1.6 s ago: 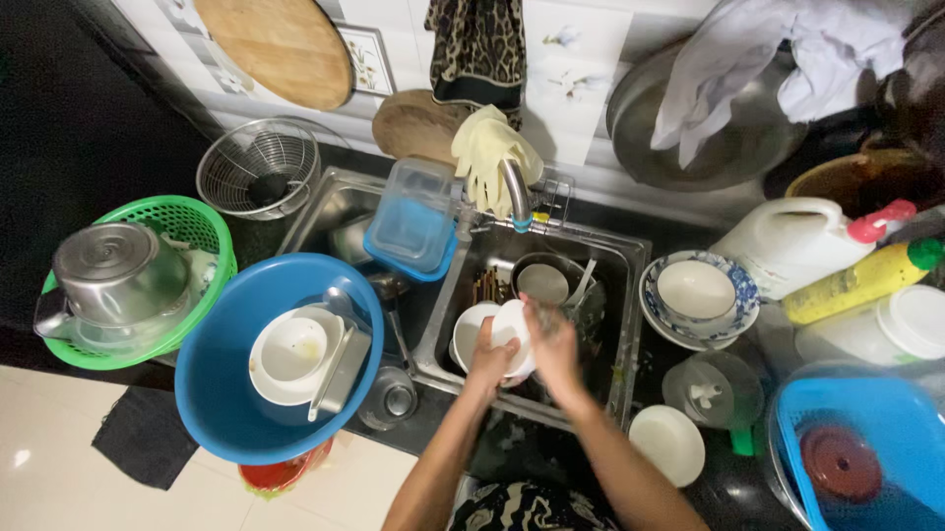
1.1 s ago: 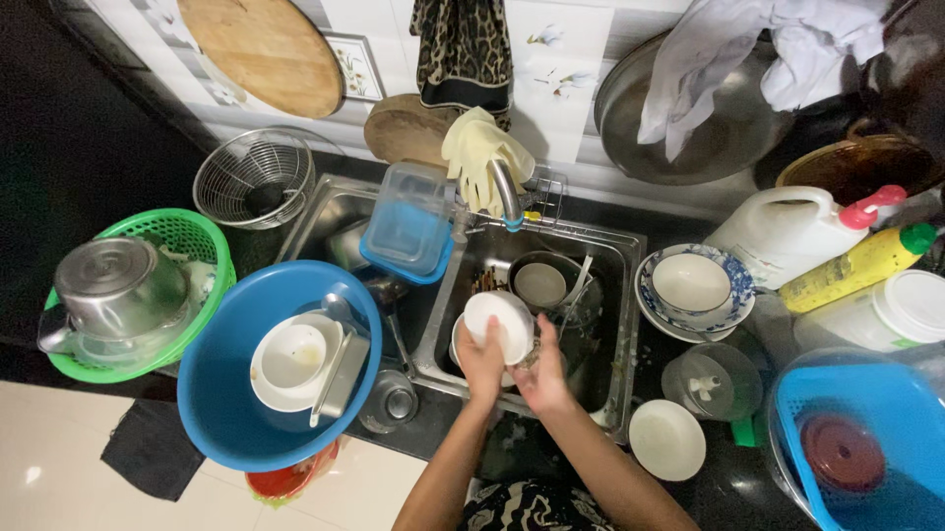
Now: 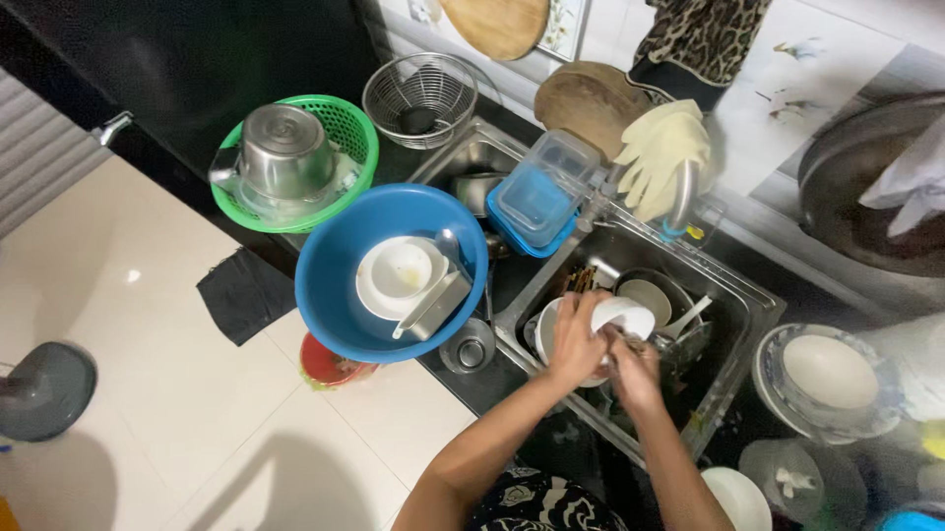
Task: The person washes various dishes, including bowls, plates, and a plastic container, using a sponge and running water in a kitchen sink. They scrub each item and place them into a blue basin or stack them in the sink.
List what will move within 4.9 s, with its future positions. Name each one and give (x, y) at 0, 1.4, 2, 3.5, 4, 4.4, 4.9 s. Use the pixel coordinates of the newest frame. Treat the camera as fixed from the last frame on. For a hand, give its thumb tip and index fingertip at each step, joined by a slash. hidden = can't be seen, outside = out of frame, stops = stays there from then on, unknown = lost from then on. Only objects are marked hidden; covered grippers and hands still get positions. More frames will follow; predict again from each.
small white bowl: (620, 324) (576, 330) stops
small white bowl: (402, 270) (389, 270) (505, 248) (652, 384) (602, 355) (605, 369) (608, 347)
brown scrubbing sponge: (626, 342) (594, 343) (664, 392) (645, 392) (609, 350) (612, 348) (618, 338)
left hand: (605, 326)/(603, 297) (373, 282)/(370, 269) (486, 263)/(500, 228) (653, 352)/(657, 351) (603, 328)/(609, 323) (615, 323)/(616, 331) (607, 334)/(609, 319)
right hand: (610, 332)/(607, 328) (585, 345)/(599, 336) (646, 379)/(647, 370) (637, 402)/(644, 383) (593, 357)/(595, 346) (607, 356)/(620, 332) (612, 351)/(619, 337)

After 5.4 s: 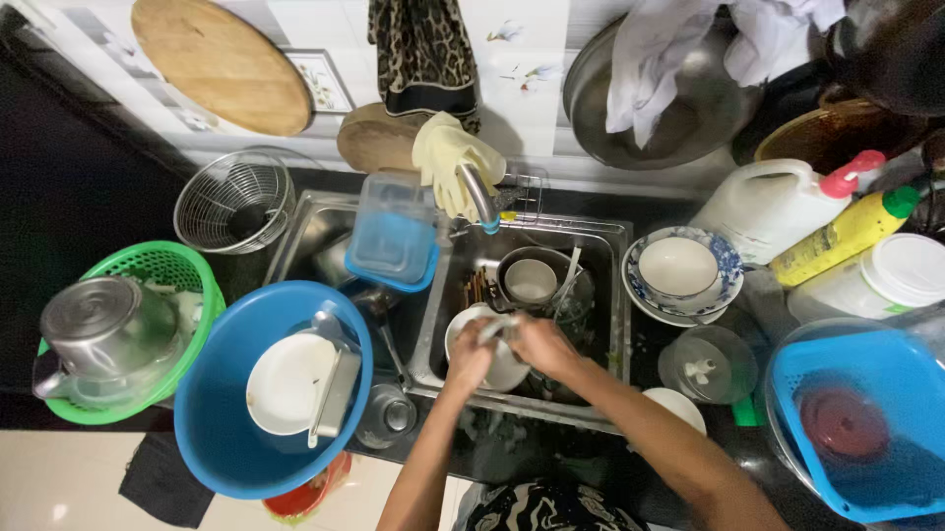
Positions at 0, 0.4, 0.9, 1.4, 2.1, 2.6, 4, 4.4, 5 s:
small white bowl: (501, 348) (502, 318) (507, 330) (519, 355) (512, 344) (512, 349) (488, 326) (508, 338) (500, 343)
brown scrubbing sponge: (509, 330) (510, 354) hidden hidden hidden hidden (540, 332) (498, 347) (509, 347)
left hand: (496, 337)/(500, 317) (496, 325)/(493, 296) (507, 339)/(488, 317) (527, 356)/(524, 321) (515, 335)/(518, 324) (513, 339)/(512, 318) (485, 332)/(472, 312) (487, 313)/(500, 308) (491, 320)/(496, 314)
right hand: (510, 341)/(508, 324) (502, 329)/(497, 340) (522, 310)/(522, 294) (524, 311)/(509, 314) (519, 317)/(504, 317) (519, 307)/(499, 316) (526, 317)/(521, 315) (495, 350)/(493, 339) (497, 359)/(494, 345)

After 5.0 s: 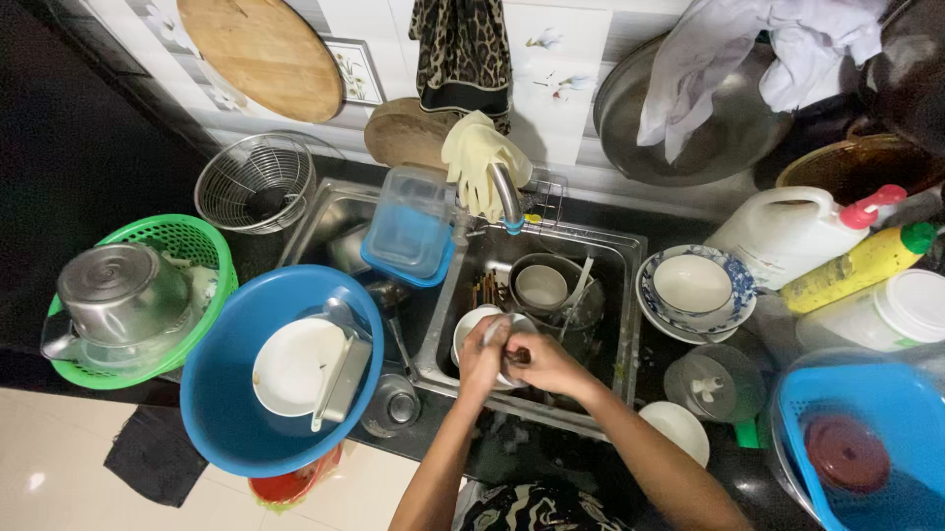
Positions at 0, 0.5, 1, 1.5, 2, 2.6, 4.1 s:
small white bowl: (511, 347) (506, 337) (505, 332) (517, 345) (511, 328) (512, 322) (508, 342)
brown scrubbing sponge: (518, 353) (525, 320) (514, 318) (531, 327) (537, 336) (533, 353) (517, 336)
left hand: (505, 323)/(508, 318) (499, 332)/(499, 305) (511, 328)/(501, 314) (508, 336)/(518, 326) (499, 332)/(499, 303) (499, 328)/(499, 298) (506, 316)/(511, 317)
right hand: (505, 363)/(504, 349) (512, 332)/(509, 320) (517, 342)/(514, 324) (523, 332)/(529, 301) (521, 334)/(522, 341) (515, 344)/(511, 353) (507, 349)/(506, 340)

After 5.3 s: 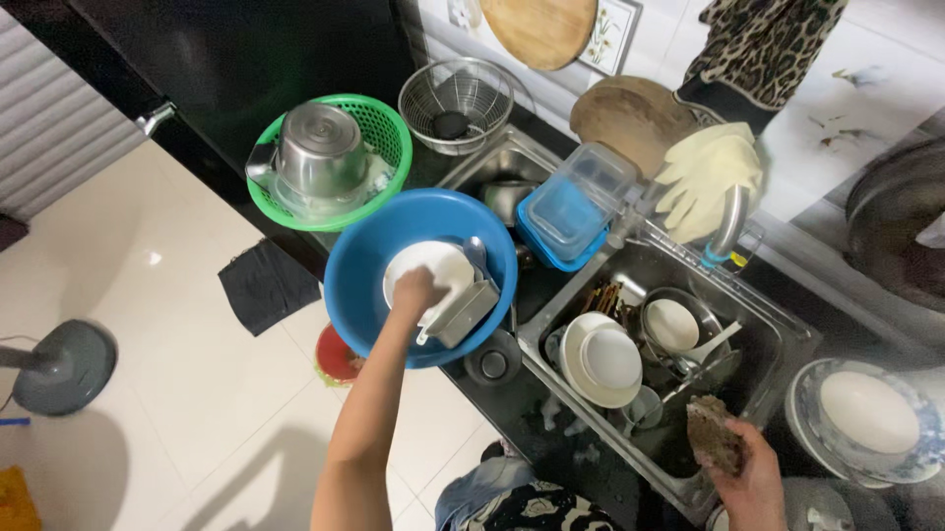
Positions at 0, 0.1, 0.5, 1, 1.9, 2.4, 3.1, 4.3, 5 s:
brown scrubbing sponge: (713, 434) (707, 433) (703, 426) (712, 412) (730, 386) (721, 359) (713, 392) (697, 383) (705, 378)
white plastic rice paddle: (442, 317) (439, 321) (446, 278) (683, 350) (676, 354) (693, 396) (695, 377) (685, 357) (655, 363)
left hand: (452, 289)/(430, 278) (453, 312)/(429, 302) (434, 281)/(429, 279) (644, 383)/(652, 384) (660, 370)/(653, 375) (682, 419)/(674, 414) (680, 404)/(673, 399) (664, 413)/(656, 412) (648, 329)/(651, 329)
right hand: (735, 419)/(724, 421) (729, 413)/(712, 410) (722, 407)/(707, 411) (667, 365)/(680, 364) (760, 361)/(740, 363) (726, 353)/(720, 354) (735, 371)/(724, 361) (687, 353)/(686, 361) (720, 369)/(710, 367)

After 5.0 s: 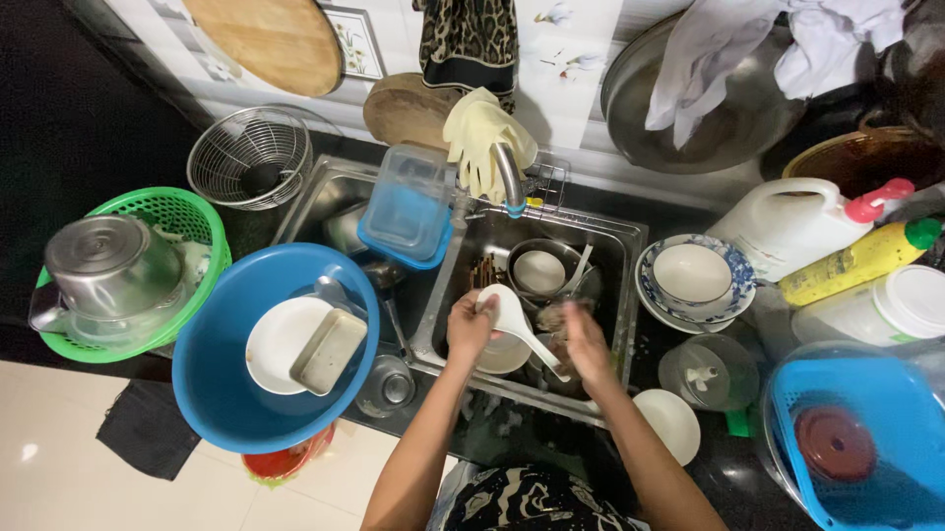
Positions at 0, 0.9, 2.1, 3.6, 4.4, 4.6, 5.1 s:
brown scrubbing sponge: (555, 319) (529, 327) (545, 349) (543, 303) (544, 308) (519, 337) (523, 321)
white plastic rice paddle: (517, 324) (525, 314) (519, 353) stops
clear rectangular plastic container: (328, 351) (328, 351) (326, 357) (540, 326) (549, 323) (536, 307) (537, 304)
left hand: (495, 300)/(499, 298) (513, 296)/(512, 294) (301, 370)/(301, 357) (516, 326)/(520, 301) (522, 324)/(526, 306) (508, 313)/(513, 296) (516, 305)/(524, 287)
right hand: (559, 305)/(559, 306) (519, 313)/(515, 315) (528, 355)/(541, 354) (538, 332)/(532, 307) (540, 302)/(537, 295) (512, 322)/(508, 306) (515, 357)/(529, 297)

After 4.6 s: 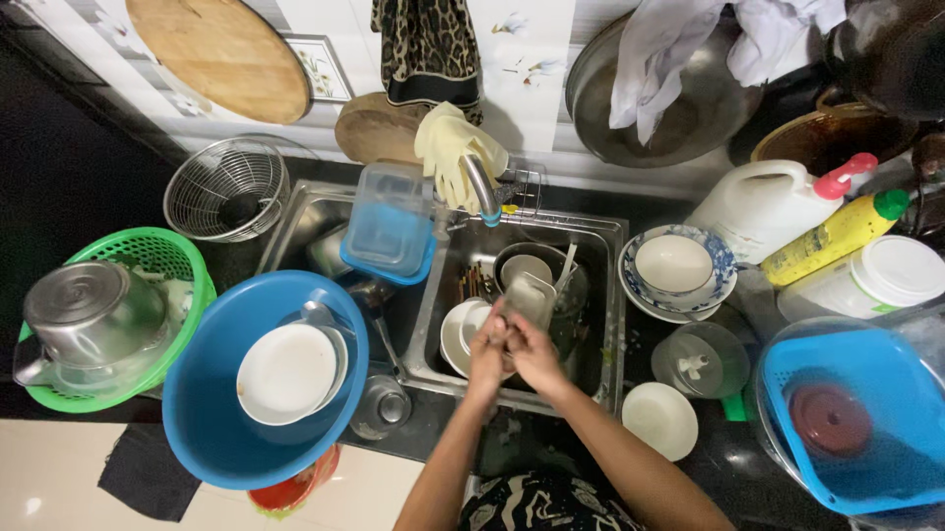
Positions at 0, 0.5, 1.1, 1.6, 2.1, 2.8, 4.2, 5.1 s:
brown scrubbing sponge: (511, 342) (512, 326) (534, 320) (528, 330) (512, 357) (509, 352) (546, 317) (542, 358)
clear rectangular plastic container: (524, 311) (523, 308) (522, 328) (529, 314) (520, 322) (526, 317) (525, 352) (511, 303)
left hand: (498, 320)/(502, 302) (504, 311)/(510, 293) (491, 342)/(515, 302) (493, 336)/(508, 295) (483, 344)/(498, 301) (496, 323)/(507, 302) (495, 359)/(518, 318) (483, 330)/(474, 296)
right hand: (503, 328)/(498, 312) (507, 363)/(517, 302) (541, 329)/(523, 325) (539, 369)/(518, 355) (525, 369)/(504, 367) (514, 357)/(505, 337) (539, 326)/(559, 309) (537, 344)/(530, 329)

